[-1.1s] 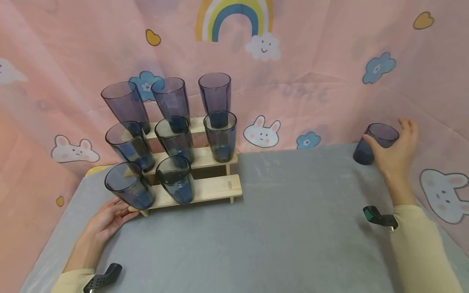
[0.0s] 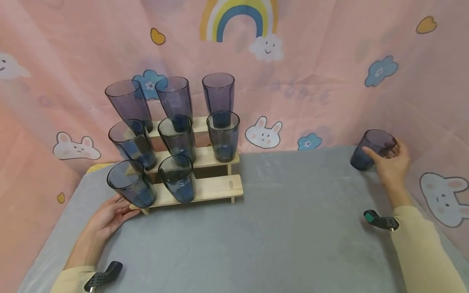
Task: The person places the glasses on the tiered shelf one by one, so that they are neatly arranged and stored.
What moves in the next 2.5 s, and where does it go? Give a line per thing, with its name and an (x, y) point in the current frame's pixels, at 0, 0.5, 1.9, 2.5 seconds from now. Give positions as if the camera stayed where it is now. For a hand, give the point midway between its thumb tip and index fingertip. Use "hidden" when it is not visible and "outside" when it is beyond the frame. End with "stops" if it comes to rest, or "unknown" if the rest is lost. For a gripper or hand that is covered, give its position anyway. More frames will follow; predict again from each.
translucent blue-purple glass: (372, 150) (360, 154) (270, 164) hidden
right hand: (384, 141) (370, 146) (281, 158) unknown

